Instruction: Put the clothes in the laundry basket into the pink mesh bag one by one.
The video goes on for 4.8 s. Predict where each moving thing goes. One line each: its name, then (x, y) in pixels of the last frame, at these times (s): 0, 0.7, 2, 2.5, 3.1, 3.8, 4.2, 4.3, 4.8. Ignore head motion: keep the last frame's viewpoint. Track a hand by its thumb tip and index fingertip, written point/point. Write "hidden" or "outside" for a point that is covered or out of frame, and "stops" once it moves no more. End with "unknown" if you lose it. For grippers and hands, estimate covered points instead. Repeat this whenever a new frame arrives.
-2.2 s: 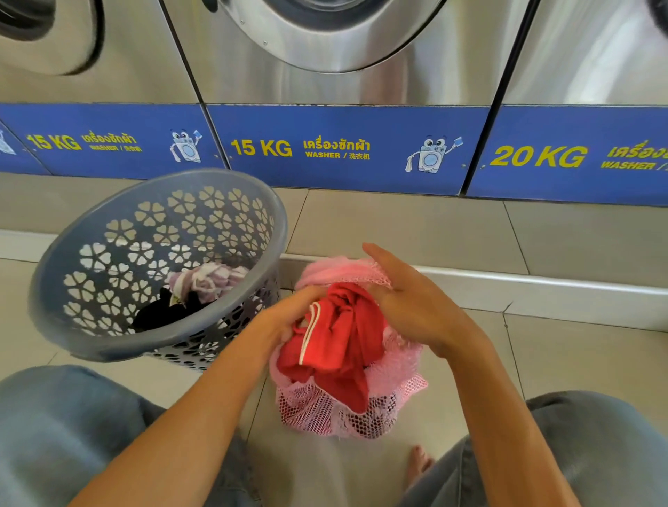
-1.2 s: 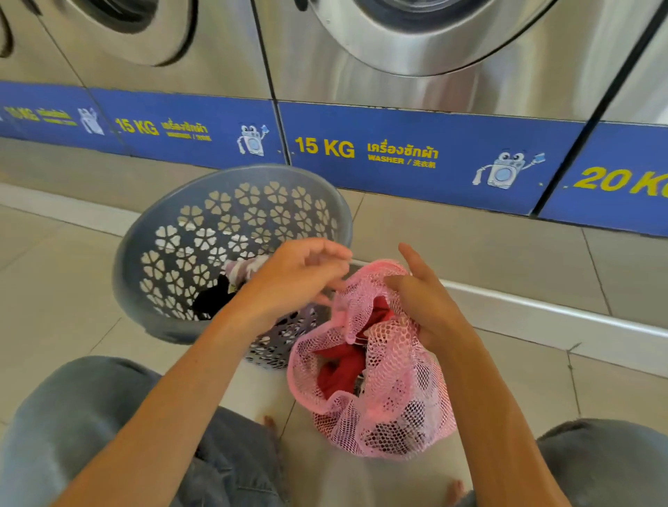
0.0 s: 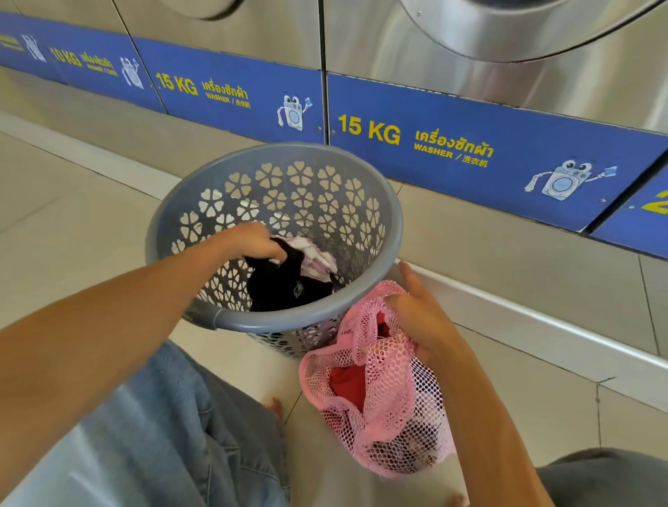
pink mesh laundry bag: (381, 389) (406, 409) (411, 409) (419, 411) (449, 442) (446, 409) (424, 396) (421, 395) (399, 385)
black garment with white emblem: (282, 280) (394, 276) (393, 283) (388, 259) (425, 353) (384, 342) (387, 356) (368, 349) (368, 349)
left hand: (286, 257)/(269, 255) (392, 261)/(390, 250) (380, 282)/(379, 254) (368, 277)/(359, 280) (412, 340)/(434, 370) (440, 385)/(449, 335) (431, 363)/(431, 316) (419, 336)/(434, 298) (340, 248)/(358, 238)
right hand: (390, 303)/(399, 260) (448, 306)/(456, 263) (471, 303)/(477, 270) (489, 310)/(494, 279) (522, 312)/(523, 268) (510, 316)/(499, 286) (486, 310)/(483, 279) (474, 309)/(476, 275) (420, 287)/(437, 253)

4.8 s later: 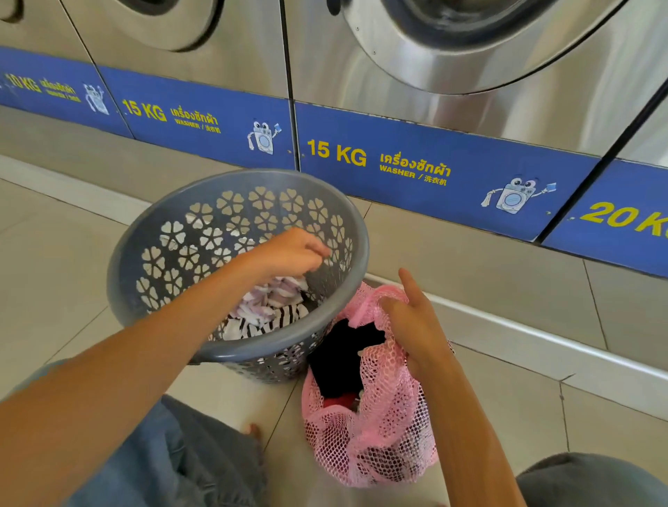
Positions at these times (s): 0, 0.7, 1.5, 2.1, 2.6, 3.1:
pink mesh laundry bag: (374, 397) (369, 381) (393, 422) (421, 419) (416, 421) (400, 419)
pink and white striped cloth: (267, 296) (268, 299) (428, 295) (409, 367) (401, 394) (384, 388)
left hand: (312, 267)/(329, 257) (272, 307)/(267, 293) (366, 268)/(364, 242) unknown
right hand: (388, 300)/(402, 268) (365, 305)/(379, 274) (433, 318)/(438, 297) (472, 343)/(475, 297) (463, 341)/(469, 297) (438, 330)/(449, 283)

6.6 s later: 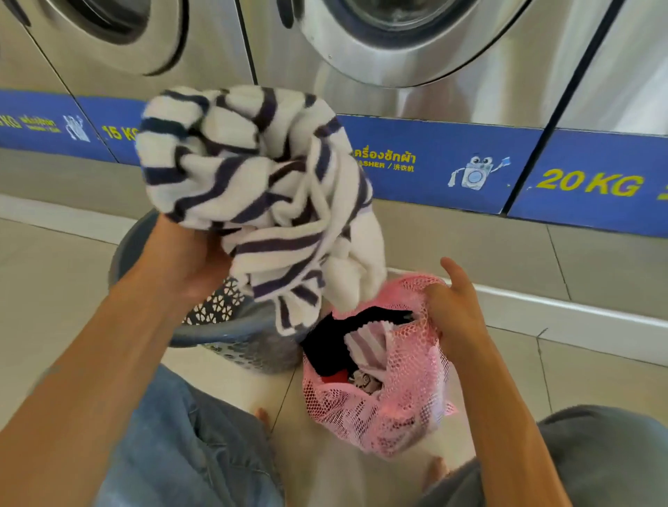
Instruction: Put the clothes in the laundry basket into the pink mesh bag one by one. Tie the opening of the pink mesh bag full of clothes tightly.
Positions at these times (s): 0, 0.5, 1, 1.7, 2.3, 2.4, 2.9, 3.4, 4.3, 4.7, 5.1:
pink mesh laundry bag: (381, 376) (387, 396) (400, 366) (404, 350) (390, 353) (391, 353) (387, 362) (383, 359) stops
white garment with dark stripes: hidden (385, 319) (377, 340) (391, 354) (384, 350) (384, 350) (384, 350) (384, 350) hidden hidden hidden
right hand: (430, 292)/(441, 260) (435, 293)/(441, 253) (445, 285)/(438, 244) (445, 275)/(436, 239) (463, 271)/(450, 254) (465, 274)/(453, 260) (443, 291)/(441, 277) (437, 296)/(443, 278) (417, 347)/(416, 364) (420, 343)/(421, 360) (423, 343)/(423, 359)

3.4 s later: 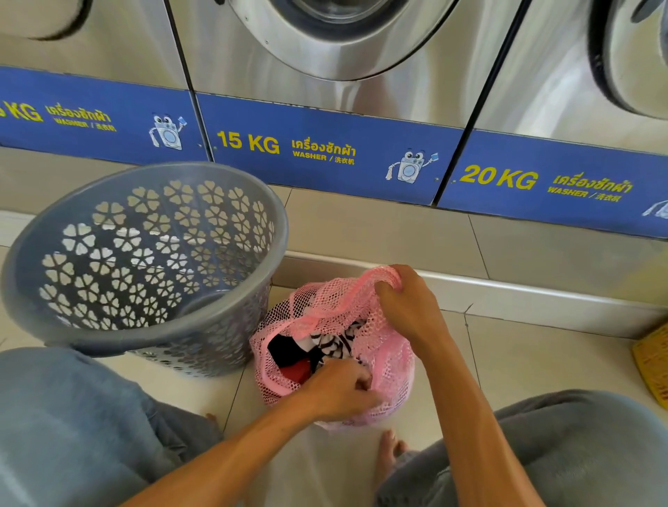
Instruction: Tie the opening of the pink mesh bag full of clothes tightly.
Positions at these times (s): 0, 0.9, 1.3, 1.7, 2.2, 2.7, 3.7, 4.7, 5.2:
pink mesh laundry bag: (336, 343) (335, 343) (338, 342) (338, 341) (339, 340) (338, 341) (362, 340) (362, 355) (360, 350)
left hand: (384, 390)/(356, 398) (357, 339)/(356, 351) (370, 346)/(356, 353) (365, 339)/(365, 331) (363, 340)/(363, 333) (353, 339)/(348, 342) (311, 290)/(312, 299) (306, 295)/(314, 301) (316, 277)/(325, 284)
right hand: (383, 279)/(387, 262) (366, 329)/(366, 345) (369, 325)/(370, 340) (372, 324)/(373, 339) (376, 323)/(372, 339) (371, 334)/(372, 339) (375, 388)/(383, 390) (334, 410)/(340, 412) (364, 353)/(362, 362)

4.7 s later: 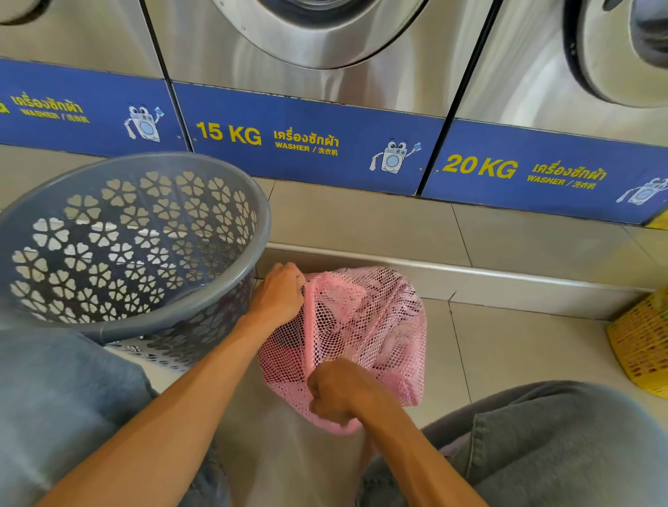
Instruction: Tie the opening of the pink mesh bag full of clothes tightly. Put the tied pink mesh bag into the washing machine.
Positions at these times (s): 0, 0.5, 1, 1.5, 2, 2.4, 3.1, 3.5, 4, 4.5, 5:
pink mesh laundry bag: (347, 343) (344, 339) (346, 338) (344, 336) (340, 332) (337, 332) (343, 333) (337, 327) (360, 278) (368, 163) (353, 195)
left hand: (290, 286)/(297, 291) (299, 267)/(308, 275) (326, 332)/(331, 329) (276, 310)/(269, 293) (346, 384)/(350, 336) (312, 323)/(306, 315) (323, 329)/(295, 303) (313, 331)/(313, 328) (325, 264)/(333, 255) (338, 139)/(340, 134) (333, 191)/(325, 185)
right hand: (319, 398)/(325, 399) (349, 341)/(347, 350) (331, 332)/(332, 330) (371, 372)/(375, 358) (346, 329)/(339, 330) (348, 327)/(361, 296) (343, 343)/(400, 329) (364, 325)/(385, 315) (390, 237)/(391, 213) (397, 129)/(404, 112) (367, 199)/(373, 169)

